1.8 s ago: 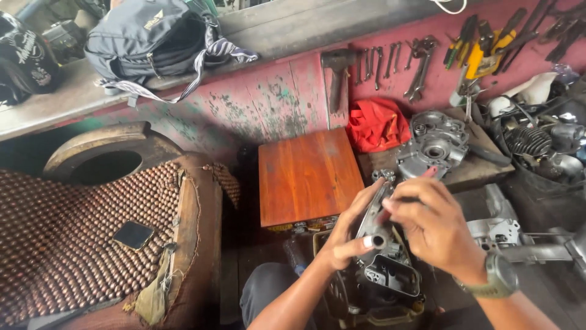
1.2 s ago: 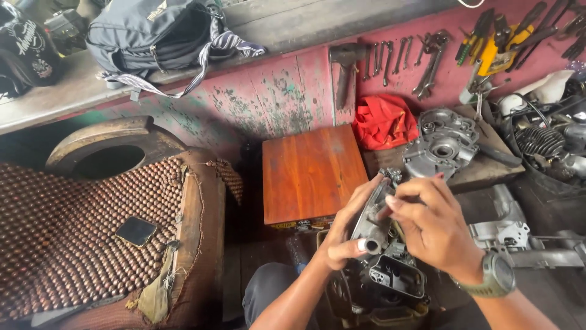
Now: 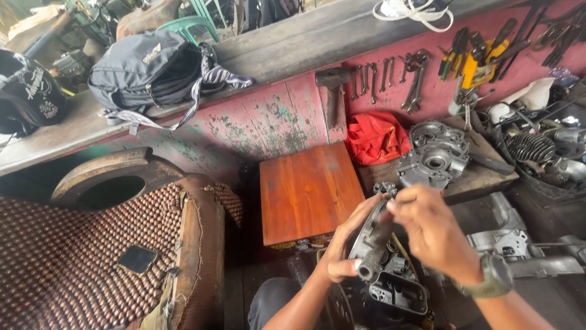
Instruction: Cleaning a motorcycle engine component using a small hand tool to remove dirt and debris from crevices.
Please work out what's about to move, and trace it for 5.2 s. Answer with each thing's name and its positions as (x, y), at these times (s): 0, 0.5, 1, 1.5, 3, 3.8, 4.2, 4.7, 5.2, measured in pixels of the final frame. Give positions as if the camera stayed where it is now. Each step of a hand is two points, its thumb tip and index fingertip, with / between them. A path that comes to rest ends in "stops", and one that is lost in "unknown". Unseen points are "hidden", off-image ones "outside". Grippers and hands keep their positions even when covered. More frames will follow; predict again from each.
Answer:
gray metal engine cover: (373, 238) (374, 244) (374, 252) (375, 257) (373, 256) (373, 252) stops
small red-handled brush: (399, 212) (412, 209) (412, 215) (415, 223) (400, 219) (401, 209) (402, 206) stops
left hand: (362, 265)/(381, 197) (361, 272)/(383, 204) (362, 280)/(381, 207) (364, 285)/(386, 211) (362, 285)/(383, 210) (363, 278)/(382, 209) (360, 281)/(382, 208) (365, 276)/(382, 205) (359, 279)/(386, 208)
right hand: (397, 213)/(388, 208) (398, 223)/(399, 219) (399, 230)/(397, 223) (401, 243)/(399, 228) (402, 222)/(392, 213) (402, 224)/(392, 224) (399, 218)/(396, 220) stops

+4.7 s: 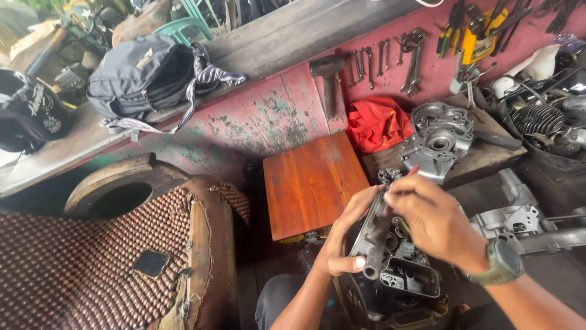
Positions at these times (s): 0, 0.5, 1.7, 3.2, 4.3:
right hand: (394, 206)/(393, 204) (396, 203)/(397, 205) (408, 195)/(395, 189) (399, 213)/(389, 201) (401, 216)/(386, 207)

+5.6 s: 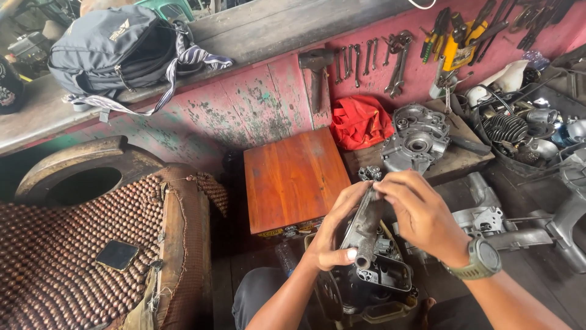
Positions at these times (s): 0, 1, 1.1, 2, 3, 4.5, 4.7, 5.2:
gray metal engine cover: (364, 226) (369, 227) (369, 227) (370, 222) (373, 217) (373, 217) (373, 219) (374, 225)
small red-handled brush: (388, 190) (397, 184) (398, 183) (399, 185) (401, 183) (397, 190) (408, 189) (412, 190)
left hand: (356, 253)/(369, 183) (360, 253)/(374, 184) (362, 253)/(374, 185) (363, 246)/(375, 182) (368, 242)/(380, 180) (367, 238)/(366, 178) (363, 234)/(369, 178) (365, 246)/(374, 185)
right hand: (391, 197)/(377, 185) (388, 202)/(378, 190) (389, 203)/(379, 189) (389, 205)/(385, 192) (389, 206)/(384, 196) (394, 193)/(384, 190) (391, 202)/(382, 192) (396, 206)/(391, 199)

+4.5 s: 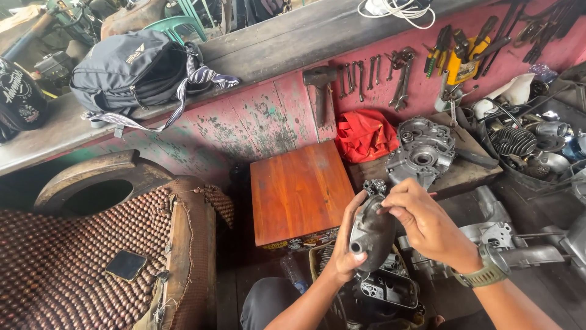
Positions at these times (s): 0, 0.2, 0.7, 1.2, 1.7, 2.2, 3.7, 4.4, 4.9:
small red-handled brush: (396, 205) (408, 205) (411, 206) (399, 218) (398, 208) (399, 202) (414, 202) (399, 210) (399, 201)
left hand: (366, 254)/(366, 193) (361, 250)/(369, 193) (363, 262)/(374, 201) (360, 267)/(374, 201) (356, 258)/(371, 195) (355, 254)/(374, 198) (355, 256)/(380, 200) (355, 256)/(380, 200) (349, 256)/(381, 200)
right hand: (394, 209)/(384, 205) (390, 217)/(382, 207) (395, 222)/(390, 215) (395, 226)/(391, 221) (393, 215)/(394, 213) (395, 209)/(391, 204) (395, 210)/(391, 204) (392, 221)/(390, 214) (396, 210)/(399, 207)

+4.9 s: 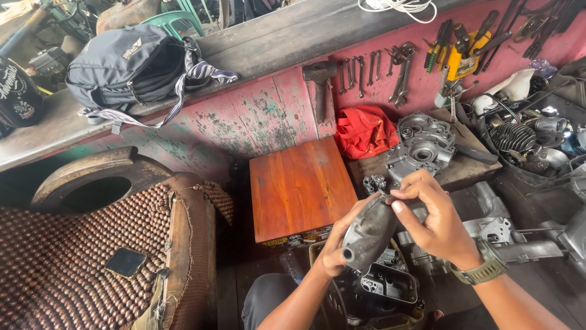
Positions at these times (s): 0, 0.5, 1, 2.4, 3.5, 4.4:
small red-handled brush: (400, 197) (411, 205) (414, 206) (412, 206) (418, 197) (418, 202)
left hand: (351, 252)/(382, 196) (357, 252)/(381, 197) (355, 251)/(380, 198) (348, 255)/(375, 198) (360, 263)/(383, 198) (357, 256)/(382, 201)
right hand: (397, 205)/(399, 202) (392, 223)/(392, 214) (392, 222)/(393, 215) (390, 216)/(386, 218) (396, 207)/(394, 210) (396, 216)/(399, 212)

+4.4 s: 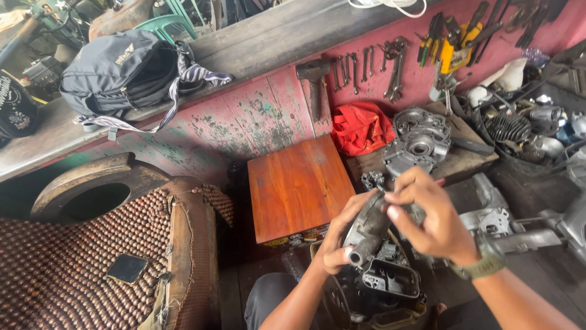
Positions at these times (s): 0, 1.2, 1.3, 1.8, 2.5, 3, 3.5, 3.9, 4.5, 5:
small red-handled brush: (413, 195) (411, 203) (411, 199) (405, 206) (414, 192) (414, 196) (412, 198) (405, 202) stops
left hand: (353, 252)/(377, 196) (353, 251)/(377, 196) (352, 250)/(377, 194) (343, 254)/(367, 188) (353, 262)/(375, 195) (355, 262)/(377, 194) (351, 260)/(373, 194) stops
right hand: (392, 211)/(395, 207) (384, 222)/(388, 216) (387, 214)/(390, 209) (377, 224)/(377, 222) (392, 200)/(390, 202) (394, 205)/(389, 207) (393, 210)/(389, 212) (388, 215)/(379, 211) (391, 214)/(383, 213) (385, 221)/(379, 216)

